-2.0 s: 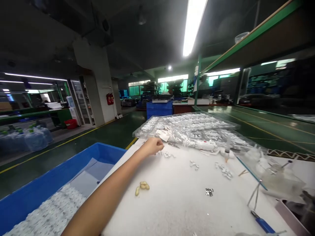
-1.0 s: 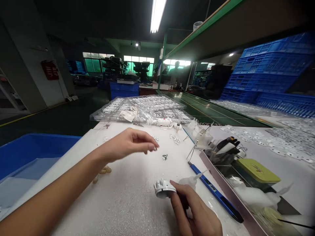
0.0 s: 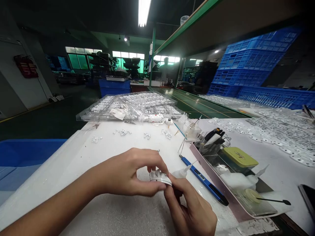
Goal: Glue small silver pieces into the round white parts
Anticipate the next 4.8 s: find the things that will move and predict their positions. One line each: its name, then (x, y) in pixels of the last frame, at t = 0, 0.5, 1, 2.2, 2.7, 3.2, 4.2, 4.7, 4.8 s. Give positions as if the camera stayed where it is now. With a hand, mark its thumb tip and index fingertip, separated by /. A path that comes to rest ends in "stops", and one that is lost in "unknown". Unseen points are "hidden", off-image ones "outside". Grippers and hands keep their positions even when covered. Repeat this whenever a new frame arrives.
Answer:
round white plastic part: (160, 178) (155, 163) (159, 158) (160, 164) (151, 150) (177, 199) (180, 205) stops
translucent glue squeeze bottle: (179, 175) (179, 175) (212, 171) (212, 183) (176, 183) (181, 180) (181, 180) hidden hidden
thin black applicator stick: (273, 201) (273, 201) (273, 201) (273, 201) (273, 201) (284, 206) outside hidden hidden
left hand: (164, 185)/(169, 179) (151, 168)/(156, 167) (166, 156)/(153, 153) (166, 164)/(156, 159) (156, 150)/(147, 147) (188, 197)/(170, 184) (192, 207)/(175, 193) (191, 207)/(173, 190) (192, 209)/(173, 190)
right hand: (169, 186)/(167, 179) (184, 181)/(199, 172) (202, 171)/(209, 156) (213, 170)/(229, 175) (170, 184)/(178, 184) (264, 204)/(286, 200) outside unknown

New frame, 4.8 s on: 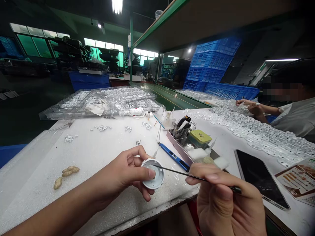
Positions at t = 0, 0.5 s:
thin black applicator stick: (197, 177) (245, 183)
right hand: (216, 176)/(212, 179) (256, 176)/(248, 176)

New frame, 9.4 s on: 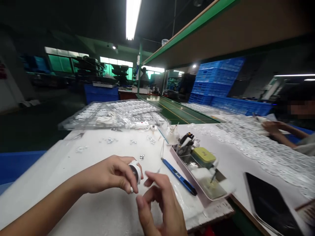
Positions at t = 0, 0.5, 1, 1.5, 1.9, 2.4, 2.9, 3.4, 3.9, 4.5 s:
round white plastic part: (136, 171) (137, 196) (140, 201) (145, 198) (142, 196) (143, 200) (145, 200) (138, 172) (136, 168) (137, 173)
translucent glue squeeze bottle: (157, 174) (157, 174) (157, 174) (157, 174) (157, 174) (157, 174) (157, 174) (164, 178) (172, 180) (166, 179)
small silver piece: (132, 190) (131, 179) hidden hidden hidden hidden hidden hidden hidden hidden
left hand: (138, 190)/(139, 194) (133, 182)/(138, 181) (146, 196)/(144, 194) (146, 200)/(142, 199) (144, 208)/(141, 198) (146, 199)/(141, 200) (135, 201)/(138, 202) (137, 176)/(130, 170) (138, 165)/(129, 163) (140, 171)/(132, 167)
right hand: (139, 191)/(142, 174) (148, 199)/(143, 199) (148, 206)/(143, 200) (149, 203)/(147, 203) (149, 203)/(148, 202) (151, 203)/(147, 203) (159, 206)/(154, 203) (160, 181)/(163, 178) (175, 174)/(180, 170) (170, 173)/(179, 173)

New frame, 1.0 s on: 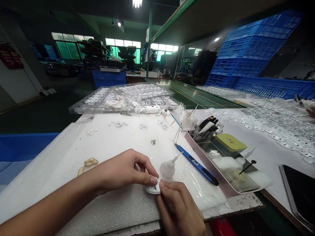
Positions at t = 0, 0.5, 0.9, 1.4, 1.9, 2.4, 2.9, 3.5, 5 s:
round white plastic part: (154, 187) (160, 184) (156, 182) (158, 186) (160, 186) (151, 158) (149, 153) (151, 159) (159, 169)
translucent glue squeeze bottle: (167, 169) (167, 169) (167, 169) (167, 169) (167, 169) (185, 167) (208, 175) (196, 171) (171, 167)
left hand: (162, 184)/(158, 180) (162, 188)/(156, 185) (159, 195)/(156, 185) (161, 186)/(155, 186) (148, 186)/(152, 188) (151, 161)/(143, 155) (152, 150)/(141, 148) (154, 157)/(145, 152) (154, 172)/(148, 170)
right hand: (162, 192)/(157, 186) (164, 189)/(162, 190) (164, 189)/(163, 189) (166, 190)/(163, 189) (177, 195)/(171, 192) (178, 169)/(181, 165) (202, 163)/(211, 159) (195, 161)/(208, 163) (241, 171)/(249, 169)

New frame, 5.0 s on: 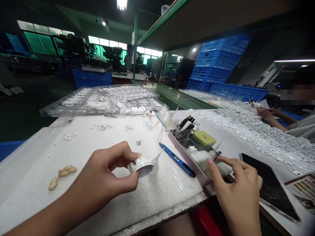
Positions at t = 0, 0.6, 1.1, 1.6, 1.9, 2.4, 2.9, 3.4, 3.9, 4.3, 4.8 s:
round white plastic part: (141, 167) (144, 172) (143, 174) (144, 179) (144, 181) (145, 180) (149, 188) (146, 189) (146, 187) (150, 191) (155, 193)
thin black applicator stick: (216, 157) (221, 153) (207, 164) (180, 186) (180, 183) (212, 194) (209, 209) (189, 194) (271, 178) (243, 164) (225, 165)
left hand: (137, 171)/(130, 169) (145, 168)/(133, 163) (147, 171)/(135, 166) (147, 177)/(138, 169) (149, 179)/(139, 171) (144, 186)/(138, 178) (150, 193)/(140, 182) (153, 186)/(140, 177) (154, 182)/(141, 177) (152, 191)/(143, 185) (153, 199)/(150, 195)
right hand: (211, 161)/(217, 159) (218, 152)/(220, 153) unknown

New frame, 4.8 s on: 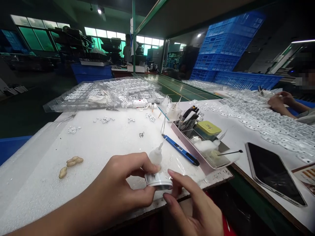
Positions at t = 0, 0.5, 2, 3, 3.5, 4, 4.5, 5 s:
round white plastic part: (159, 180) (160, 184) (146, 185) (159, 188) (166, 190) (164, 189) (134, 152) (133, 155)
translucent glue squeeze bottle: (156, 157) (156, 157) (156, 157) (156, 157) (156, 157) (156, 157) (156, 157) (175, 144)
left hand: (157, 186)/(154, 182) (164, 177)/(159, 185) (145, 123)/(142, 123) (135, 127)/(131, 126) (162, 189)/(163, 190) (155, 197)/(171, 190) (138, 149)/(130, 145) (136, 154)/(129, 151)
right hand: (172, 192)/(174, 175) (164, 182)/(163, 175) (159, 185)/(152, 178) unknown

